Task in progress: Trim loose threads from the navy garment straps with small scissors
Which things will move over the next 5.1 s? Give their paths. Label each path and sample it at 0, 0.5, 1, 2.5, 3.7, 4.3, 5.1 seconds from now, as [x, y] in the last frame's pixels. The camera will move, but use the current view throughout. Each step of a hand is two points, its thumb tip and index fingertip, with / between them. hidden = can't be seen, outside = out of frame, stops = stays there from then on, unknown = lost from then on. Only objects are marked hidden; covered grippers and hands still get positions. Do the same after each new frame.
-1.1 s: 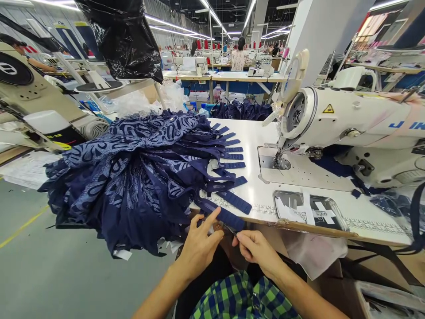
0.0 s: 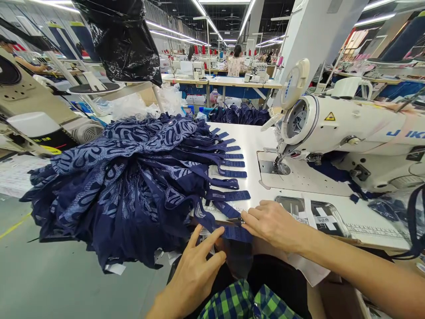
small black thread scissors: [234, 222] [245, 207] [242, 202] [278, 205] [252, 217] [240, 199] hidden
left hand: [216, 255]/[222, 260] [220, 243]/[228, 236] [222, 206]/[229, 201] [223, 251]/[236, 257] [219, 229]/[222, 230] [223, 228]/[223, 228] [223, 225]/[225, 227]
right hand: [245, 222]/[251, 224] [249, 211]/[255, 211] [248, 200]/[254, 202] [282, 212]/[284, 203] [257, 219]/[265, 217] [253, 196]/[252, 202] [243, 179]/[243, 181]

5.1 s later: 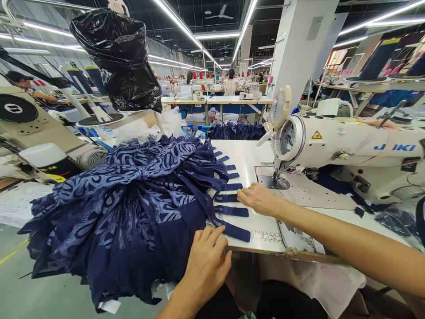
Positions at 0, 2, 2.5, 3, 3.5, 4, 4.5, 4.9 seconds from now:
small black thread scissors: hidden hidden hidden hidden [263, 186] outside [231, 299] [227, 275]
bundle of navy patterned garments with straps: [126, 213] [158, 227] [208, 208] [165, 185] [178, 186] stops
right hand: [243, 196]/[244, 199] [214, 218]/[210, 225] [231, 196]/[226, 193] [191, 171]/[189, 175] [266, 191]/[257, 198] outside [235, 294]/[226, 317] [234, 275]/[221, 295]

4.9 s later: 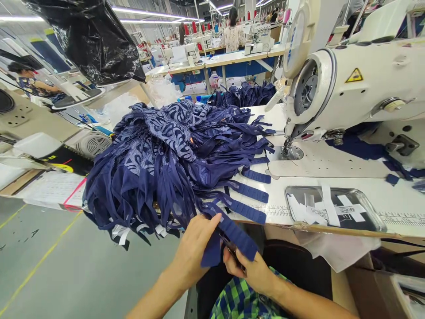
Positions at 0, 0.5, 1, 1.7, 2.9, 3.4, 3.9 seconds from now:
small black thread scissors: [230, 245] [236, 238] [237, 233] [237, 225] hidden hidden [242, 243]
left hand: [214, 237]/[220, 220] [221, 232]/[221, 239] [218, 235]/[217, 246] [222, 247]/[227, 212] [216, 243]/[227, 237] unknown
right hand: [235, 246]/[225, 261] [241, 238]/[231, 255] unknown

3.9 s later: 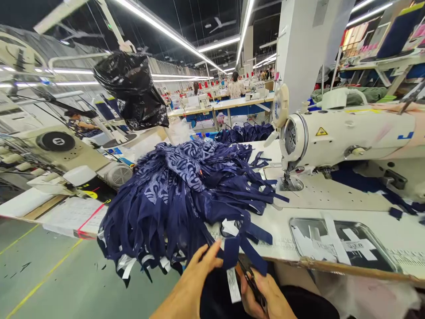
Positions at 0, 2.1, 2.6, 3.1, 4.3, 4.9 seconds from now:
small black thread scissors: [251, 280] [294, 317] [236, 278] [220, 282] [264, 266] [260, 281]
bundle of navy patterned garments with straps: [183, 197] [190, 195] [181, 201] [177, 203] [182, 209] [180, 209]
left hand: [225, 312]/[216, 244] [181, 221]/[184, 222] [188, 222]/[196, 220] [196, 223]/[197, 231] [219, 244]/[221, 251] [217, 246]/[221, 241]
right hand: [255, 275]/[241, 298] outside [244, 279]/[250, 297] [230, 285]/[236, 302] [262, 266]/[262, 275] [254, 281]/[267, 297]

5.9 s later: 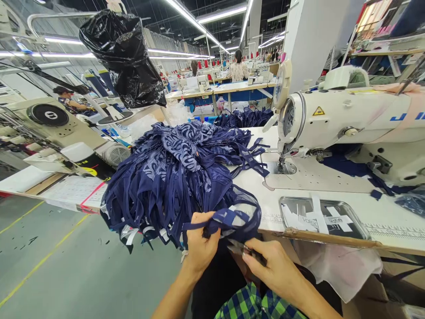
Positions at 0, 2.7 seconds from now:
small black thread scissors: [248, 252] [294, 159]
bundle of navy patterned garments with straps: [176, 180] [177, 168]
right hand: [248, 254]/[254, 266] [179, 173]/[183, 168]

